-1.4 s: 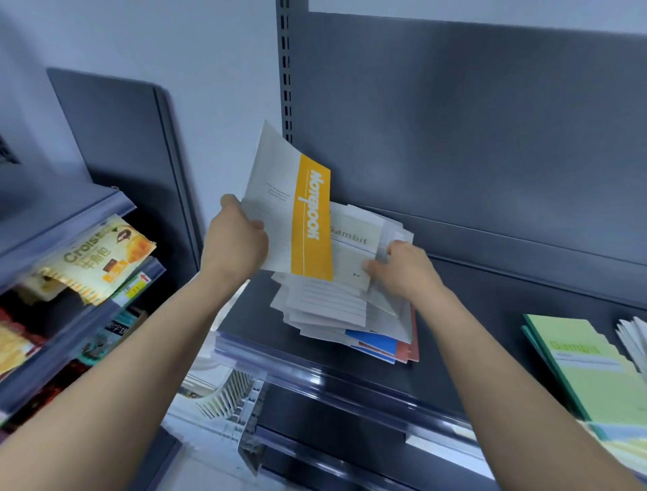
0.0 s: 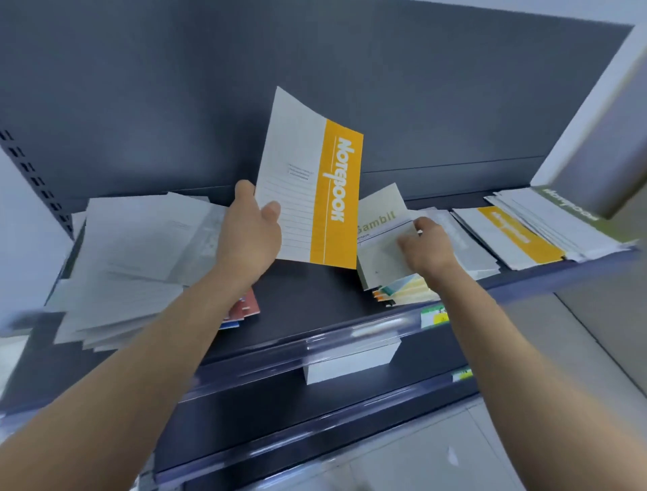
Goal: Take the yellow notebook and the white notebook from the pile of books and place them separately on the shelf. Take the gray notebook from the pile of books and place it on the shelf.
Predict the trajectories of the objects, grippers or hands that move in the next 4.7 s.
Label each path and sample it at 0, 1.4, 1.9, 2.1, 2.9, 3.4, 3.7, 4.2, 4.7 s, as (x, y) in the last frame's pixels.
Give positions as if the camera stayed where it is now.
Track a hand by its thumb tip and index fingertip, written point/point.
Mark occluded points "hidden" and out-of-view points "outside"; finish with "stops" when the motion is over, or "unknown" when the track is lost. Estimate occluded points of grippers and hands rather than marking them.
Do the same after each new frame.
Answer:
yellow-banded notebook: (308, 187) (507, 215) (508, 237) stops
small gray notebook: (152, 238) (152, 238) (152, 238) (152, 238) (152, 238) (152, 238) (152, 238) (166, 215) (34, 206)
large gray notebook: (116, 299) (116, 299) (116, 299) (116, 299) (116, 299) (116, 299) (116, 299) (116, 299) (128, 256)
left hand: (268, 197)/(263, 198) (496, 212)/(484, 211) (497, 239)/(481, 236) (496, 236)/(480, 224) (263, 229)/(242, 215) (133, 242)/(100, 228) (161, 230)/(119, 217) (110, 208)/(94, 203) outside
right hand: (406, 234)/(402, 229) (611, 154)/(607, 142) (619, 155)/(611, 145) (606, 155)/(597, 146) (384, 168)/(369, 147) (248, 144)/(237, 125) (236, 153)/(229, 135) (211, 181)/(213, 166) (182, 247)/(214, 243)

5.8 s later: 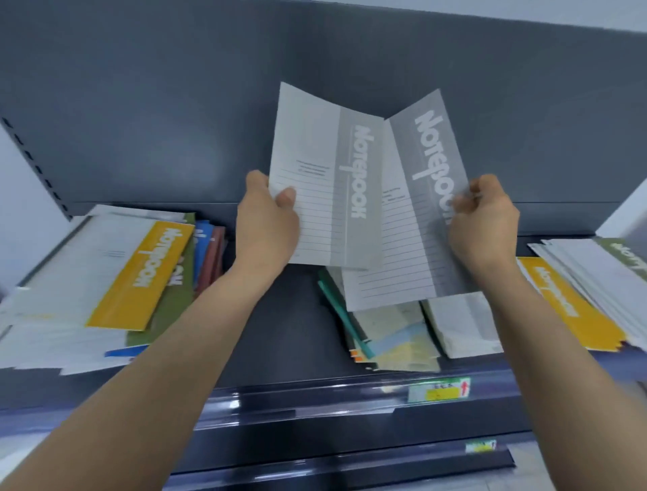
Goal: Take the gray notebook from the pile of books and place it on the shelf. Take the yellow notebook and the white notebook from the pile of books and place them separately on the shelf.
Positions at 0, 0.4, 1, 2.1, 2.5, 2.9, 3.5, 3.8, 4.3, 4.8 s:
small gray notebook: (327, 180) (396, 198) (442, 250) (469, 293) stops
large gray notebook: (409, 208) (508, 211) (584, 224) (641, 289) (635, 295) outside stops
yellow-banded notebook: (106, 271) (106, 271) (106, 271) (106, 271) (106, 271) (106, 271) (106, 271) (106, 271) (106, 271) (94, 263)
left hand: (282, 186)/(274, 192) (366, 198)/(359, 201) (422, 244)/(412, 242) (599, 246)/(583, 231) (597, 240)/(591, 232) (568, 220)/(562, 211) (170, 312)/(154, 266) outside (88, 282)/(37, 280) (28, 258)/(12, 257)
right hand: (473, 211)/(463, 193) (595, 227)/(586, 200) outside outside outside (631, 204)/(627, 181) (329, 238)/(317, 175) (169, 239)/(163, 190) (149, 183)/(148, 154) (136, 199)/(142, 179)

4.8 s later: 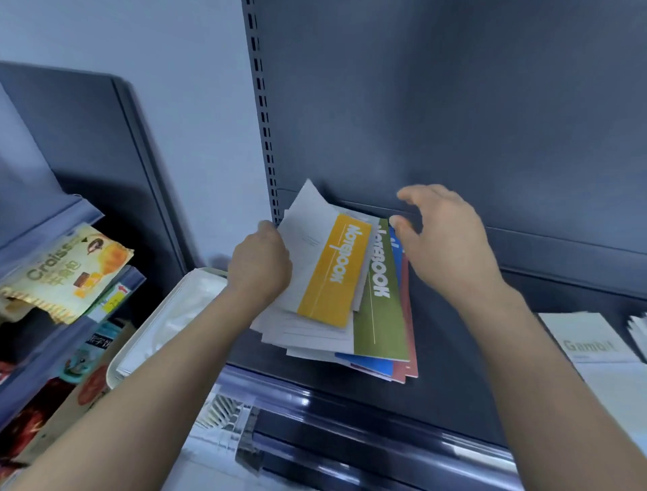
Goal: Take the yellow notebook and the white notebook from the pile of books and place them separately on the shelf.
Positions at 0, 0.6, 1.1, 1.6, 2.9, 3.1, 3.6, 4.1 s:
yellow-banded notebook: (318, 258) (202, 218) (192, 216) (399, 232) outside outside outside outside
white Gambit notebook: hidden (310, 247) (315, 236) (539, 266) (608, 366) stops
left hand: (280, 245)/(272, 242) (161, 219)/(155, 209) (151, 215)/(147, 209) (343, 225)/(336, 226) outside outside outside outside
right hand: (399, 214)/(400, 192) (319, 251)/(352, 250) (331, 245)/(337, 244) (570, 280)/(590, 268) outside outside outside outside

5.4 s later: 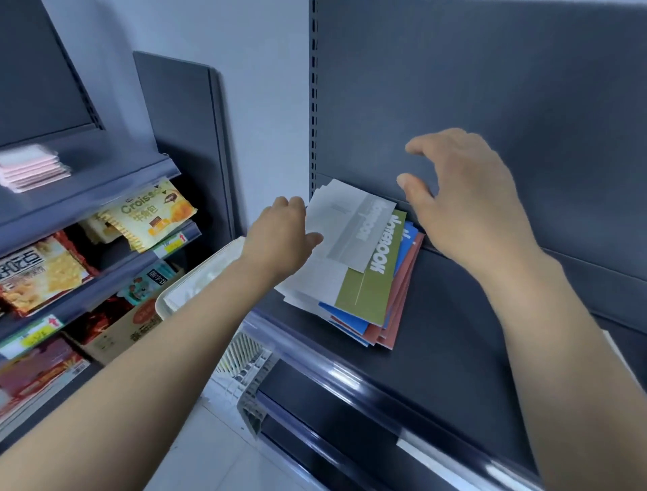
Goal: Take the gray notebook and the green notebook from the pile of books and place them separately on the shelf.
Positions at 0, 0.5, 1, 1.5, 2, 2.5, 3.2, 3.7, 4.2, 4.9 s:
small gray notebook: (344, 225) (349, 227) (286, 185) (289, 181) (375, 175) (628, 260) outside outside outside outside
green-banded notebook: (349, 273) (349, 273) (342, 254) (360, 257) (466, 249) outside outside outside outside outside
left hand: (320, 230)/(298, 212) (315, 226)/(302, 210) (234, 180)/(234, 174) (225, 178)/(234, 165) (310, 183)/(311, 177) (561, 280)/(559, 284) outside outside outside outside
right hand: (406, 169)/(410, 139) (393, 194)/(401, 179) (322, 234)/(348, 246) (373, 257)/(403, 258) (533, 264)/(547, 260) outside unknown

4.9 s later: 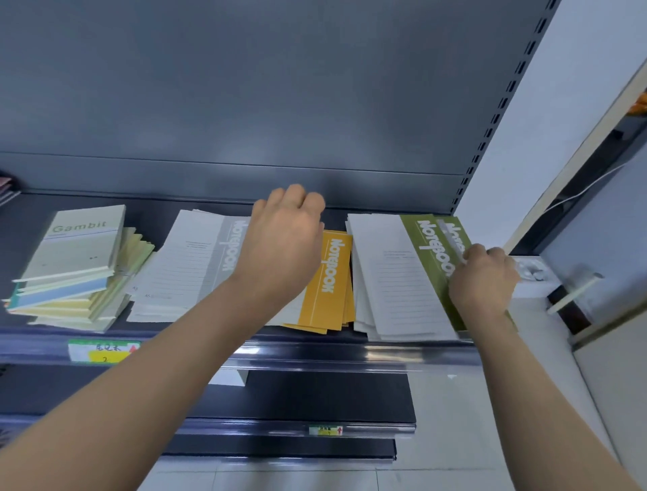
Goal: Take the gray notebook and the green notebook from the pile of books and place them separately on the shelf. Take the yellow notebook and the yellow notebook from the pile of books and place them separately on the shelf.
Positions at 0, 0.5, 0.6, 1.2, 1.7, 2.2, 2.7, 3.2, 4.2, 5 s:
pale yellow Gambit notebook: outside outside outside outside outside outside outside outside (31, 215) (29, 243)
left hand: (310, 218)/(310, 210) (54, 175)/(65, 170) outside outside outside outside outside outside outside outside
right hand: (472, 267)/(475, 259) (192, 150)/(204, 114) (53, 136)/(59, 79) outside outside outside outside outside (74, 212)/(94, 204) (100, 183)/(118, 169)

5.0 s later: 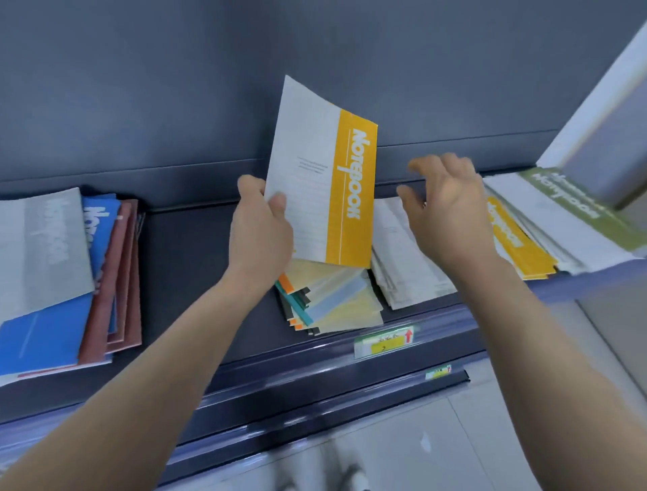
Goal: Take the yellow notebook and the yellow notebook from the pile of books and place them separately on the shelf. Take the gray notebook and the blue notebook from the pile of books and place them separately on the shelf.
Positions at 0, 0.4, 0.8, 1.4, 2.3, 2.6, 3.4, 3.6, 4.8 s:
yellow-banded notebook: (321, 177) (460, 188) (515, 228) (520, 248) stops
small gray notebook: (40, 253) (40, 253) (40, 253) (40, 253) (40, 253) (25, 258) outside outside (171, 153)
blue-banded notebook: (45, 329) (45, 329) (45, 329) (45, 329) (45, 329) (45, 329) (6, 304) (28, 295) (259, 217)
left hand: (277, 186)/(271, 192) (408, 197)/(409, 191) (467, 233)/(471, 235) (457, 166)/(434, 154) outside outside outside outside outside/(8, 184)
right hand: (407, 181)/(417, 164) (545, 156)/(557, 141) (620, 148)/(616, 132) (529, 133)/(518, 109) outside outside (42, 243)/(67, 240) (39, 265)/(84, 255) (335, 191)/(327, 179)

